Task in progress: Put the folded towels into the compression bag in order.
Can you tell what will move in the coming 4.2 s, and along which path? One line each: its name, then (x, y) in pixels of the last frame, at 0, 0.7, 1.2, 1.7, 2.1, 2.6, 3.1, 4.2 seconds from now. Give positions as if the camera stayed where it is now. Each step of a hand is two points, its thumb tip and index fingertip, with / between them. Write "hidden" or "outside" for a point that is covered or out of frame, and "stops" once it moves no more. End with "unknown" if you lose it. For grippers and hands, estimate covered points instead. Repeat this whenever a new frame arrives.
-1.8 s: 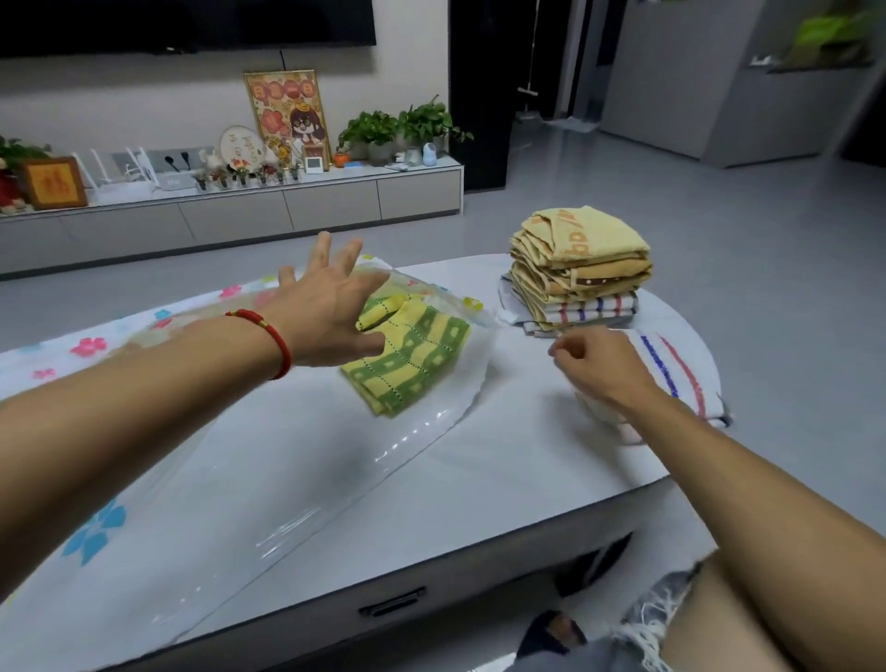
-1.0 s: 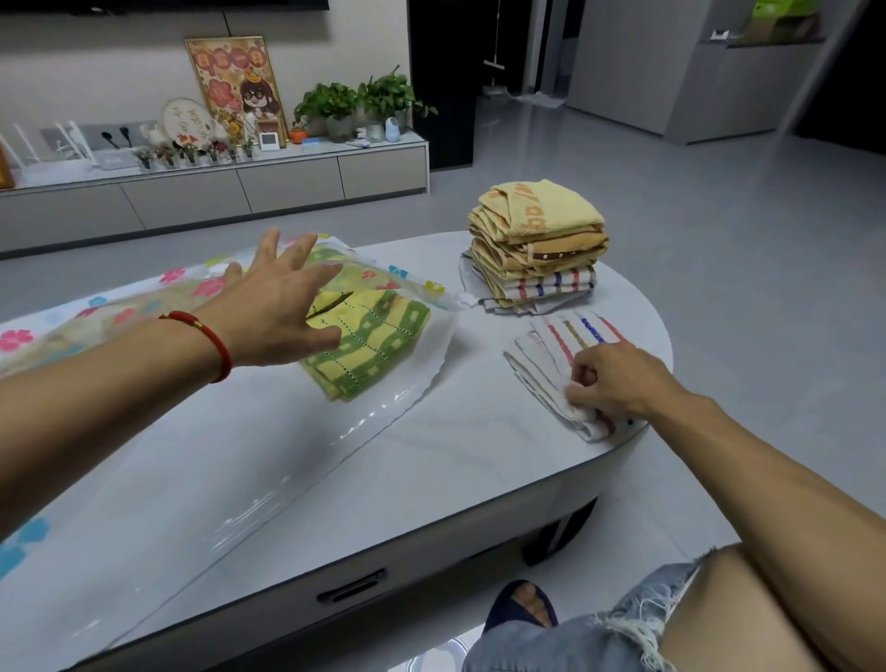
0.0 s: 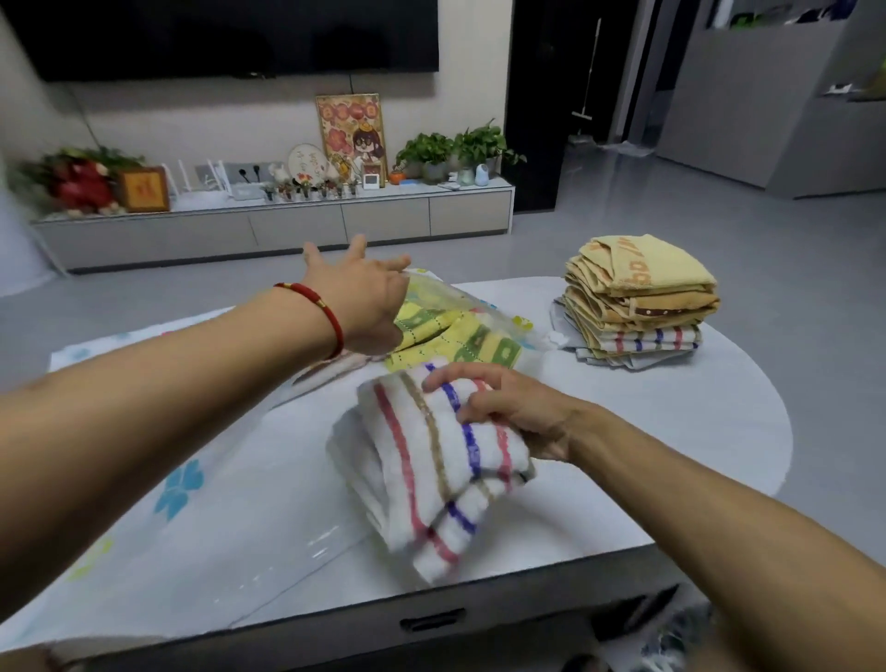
clear floral compression bag: (277, 436) (281, 400) (337, 344) (317, 335) (283, 388) (241, 395) (252, 410) (355, 357)
white striped towel: (432, 457) (449, 364) stops
yellow lettered towel: (642, 265) (642, 265) (630, 263) (628, 271) (626, 334) (336, 390) (326, 424) (331, 472)
mustard brown towel: (653, 305) (653, 305) (653, 305) (653, 305) (653, 305) (653, 305) (653, 305) (627, 285)
left hand: (395, 331)/(399, 292) (422, 330)/(417, 306) (468, 326)/(451, 289) (440, 335)/(408, 320) (353, 375)/(325, 353) (275, 347)/(292, 275) (282, 365)/(290, 316) (449, 341)/(441, 318)
right hand: (459, 423)/(426, 396) (480, 379)/(474, 385) (673, 261)/(681, 247) (646, 260)/(642, 251) (652, 295)/(628, 277) (358, 409)/(347, 380) (306, 448)/(322, 415) (662, 274)/(668, 272)

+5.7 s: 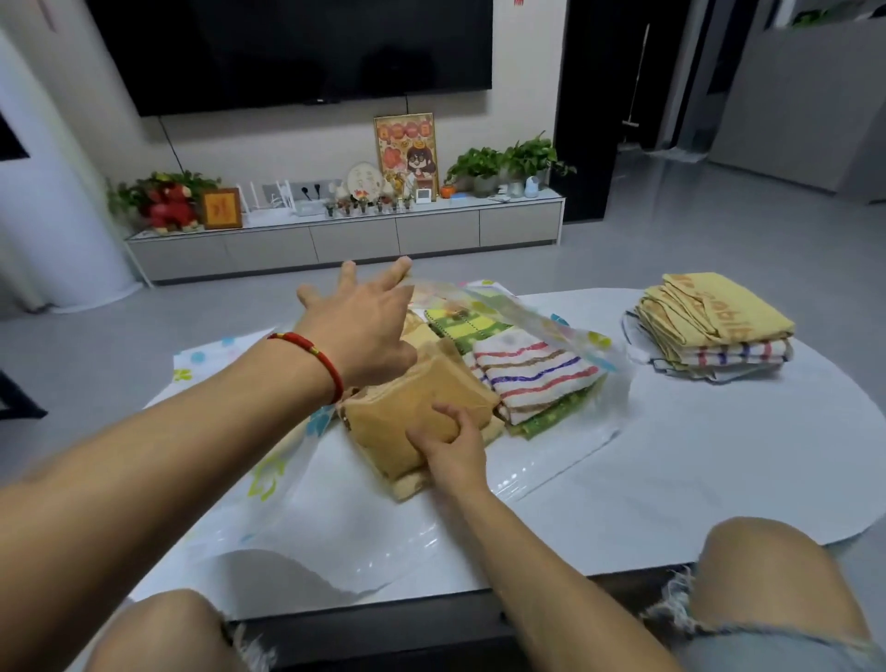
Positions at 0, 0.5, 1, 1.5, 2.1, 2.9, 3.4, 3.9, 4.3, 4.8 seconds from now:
clear floral compression bag: (381, 395) (384, 398) (383, 392) (450, 365) (424, 371) (382, 399) (390, 395) (403, 395) (389, 391) (454, 356)
mustard brown towel: (415, 409) (428, 412) (444, 412) stops
yellow lettered towel: (716, 309) (716, 309) (716, 309) (701, 307) (730, 331) (335, 431) (319, 465) (300, 497) (329, 505) (329, 505)
white striped towel: (730, 353) (730, 353) (730, 353) (730, 353) (730, 353) (730, 353) (730, 353) (730, 353) (730, 353) (703, 323)
left hand: (413, 345)/(410, 289) (412, 356)/(411, 301) (480, 371)/(479, 322) (530, 331)/(525, 288) (507, 342)/(500, 302) (325, 390)/(334, 323) (321, 414)/(334, 347) (372, 417)/(382, 359) (514, 414)/(512, 360) (548, 361)/(539, 331)
right hand: (403, 430)/(425, 407) (418, 438)/(449, 414) (606, 400)/(600, 406) (751, 311)/(736, 301) (753, 312)/(732, 289) (359, 402)/(355, 366) (292, 530)/(282, 496) (338, 523)/(317, 496) (672, 384)/(658, 381) (745, 329)/(747, 315)

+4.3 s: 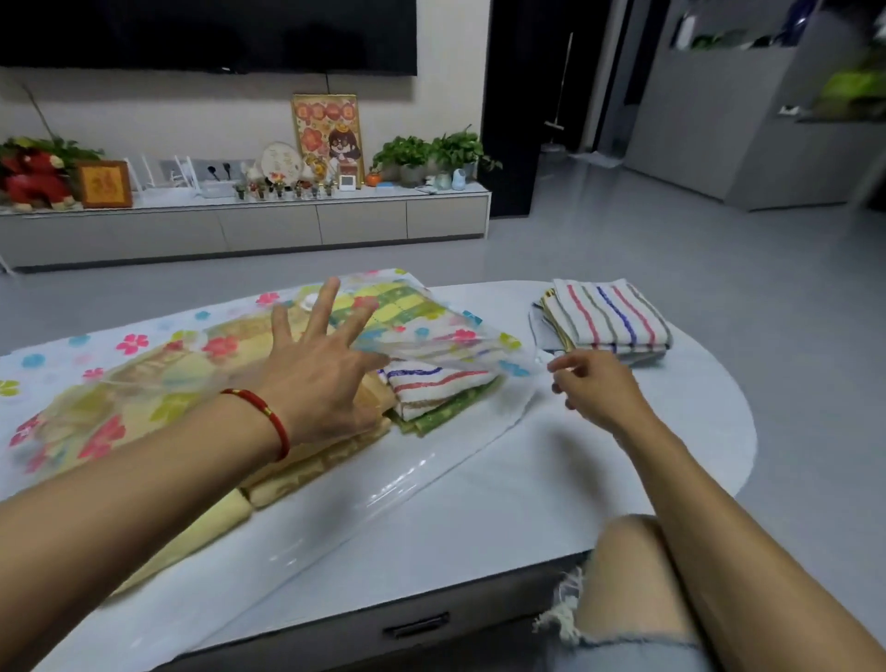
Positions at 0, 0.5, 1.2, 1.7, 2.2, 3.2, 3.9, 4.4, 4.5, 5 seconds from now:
clear floral compression bag: (242, 395) (330, 353) (242, 387) (232, 405) (230, 398) (234, 412) (346, 355) (293, 367) (270, 375) (251, 428)
white striped towel: (612, 314) (599, 314) (582, 389) (163, 470) (147, 446) (119, 454) stops
yellow lettered towel: (556, 319) (556, 319) (556, 319) (556, 319) (556, 319) (556, 319) (592, 323) (618, 357) (627, 373) (358, 405)
left hand: (390, 414)/(394, 355) (435, 356)/(430, 324) (242, 462)/(252, 398) (100, 455)/(166, 319) (90, 466)/(168, 347) (344, 423)/(349, 359) (443, 375)/(438, 324) (394, 384)/(374, 359) (358, 386)/(336, 371) (296, 322)/(313, 263)
right hand: (559, 376)/(547, 373) (633, 321)/(636, 307) (606, 381)/(580, 354) (217, 440)/(201, 399) (72, 495)/(125, 438) (450, 448)/(430, 437) (619, 320)/(631, 313) (628, 338)/(618, 310) (643, 347)/(622, 325) (382, 403)/(352, 360)

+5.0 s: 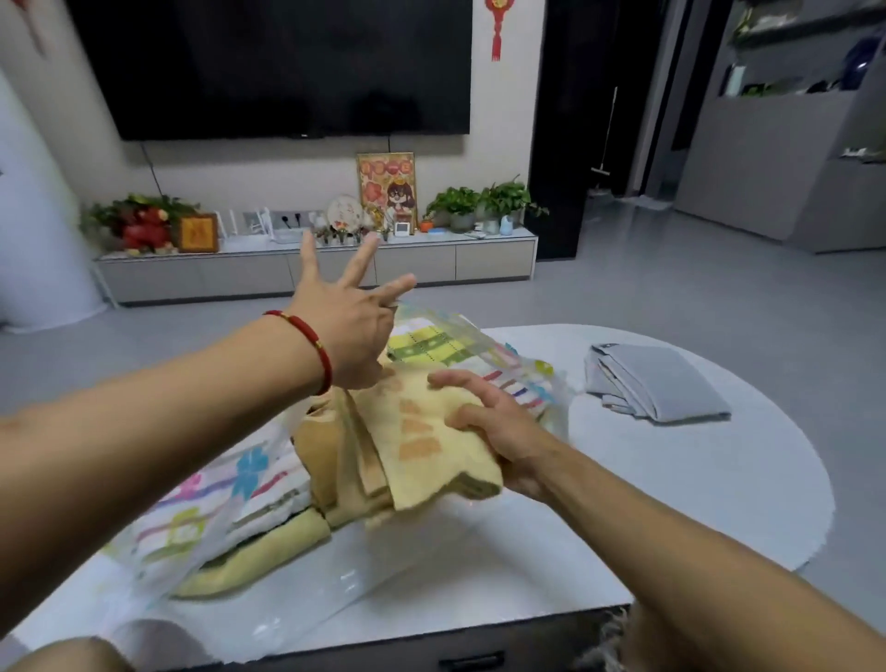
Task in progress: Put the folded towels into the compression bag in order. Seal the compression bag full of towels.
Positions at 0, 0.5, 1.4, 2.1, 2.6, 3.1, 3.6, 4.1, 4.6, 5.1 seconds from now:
clear floral compression bag: (339, 450) (346, 428) (407, 393) (333, 415) (333, 437) (333, 424) (326, 432) (327, 430) (329, 431) (349, 432)
yellow lettered towel: (422, 436) (430, 406) stops
gray towel: (658, 382) (658, 382) (645, 373) (640, 465) (592, 535) (289, 462) (318, 440) (300, 416) stops
left hand: (381, 359)/(395, 309) (410, 382)/(422, 353) (469, 387)/(471, 332) (397, 436)/(418, 381) (334, 442)/(351, 370) (321, 414)/(354, 331) (313, 448)/(360, 368) (354, 511)/(393, 421) (366, 549)/(380, 507) (415, 557)/(398, 571)
right hand: (450, 434)/(425, 395) (488, 447)/(473, 437) (659, 404)/(658, 411) (663, 464)/(652, 438) (602, 507)/(571, 471) (286, 446)/(297, 430) (328, 453)/(339, 425) (500, 469)/(486, 448) (556, 477)/(547, 447) (632, 496)/(639, 515)

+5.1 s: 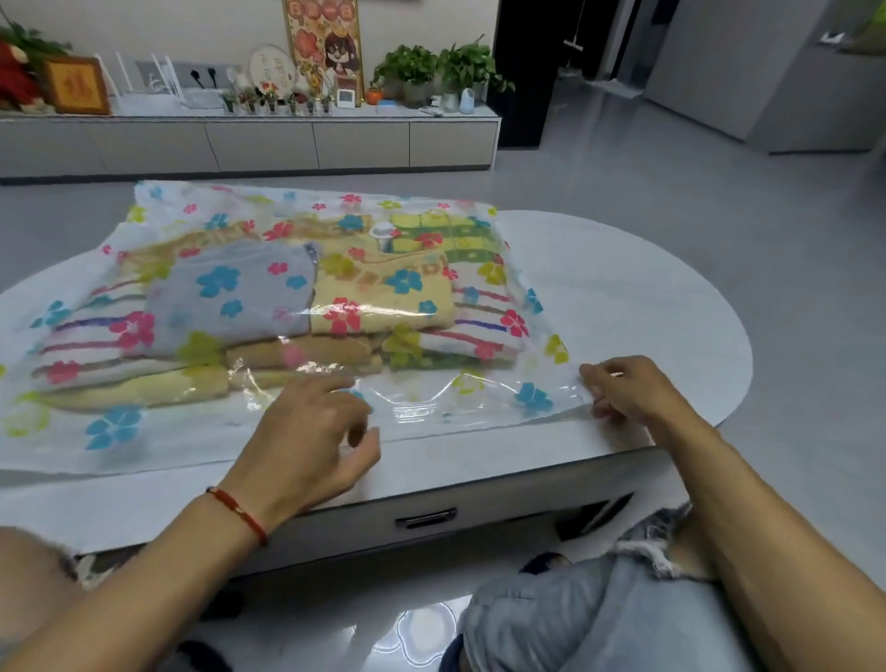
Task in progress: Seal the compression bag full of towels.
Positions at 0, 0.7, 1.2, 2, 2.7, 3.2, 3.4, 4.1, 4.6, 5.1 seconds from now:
clear floral compression bag: (291, 312) (346, 304) (348, 305) (350, 305) (321, 314) (302, 310) (304, 310) (310, 316) (319, 321) (321, 319)
left hand: (370, 432)/(353, 446) (574, 392)/(573, 390) (579, 380)/(573, 380) (554, 392)/(557, 388) (425, 414)/(424, 417) (390, 416)/(387, 409) (402, 408)/(388, 411) (224, 431)/(219, 430) (151, 444)/(153, 445) outside
right hand: (584, 372)/(588, 389) (583, 382)/(595, 397) (587, 367)/(596, 391) (565, 383)/(584, 406) (587, 386)/(605, 423) (506, 404)/(524, 363) (430, 422)/(412, 399) (345, 444)/(327, 401) (295, 442)/(265, 427) (297, 458)/(270, 441)

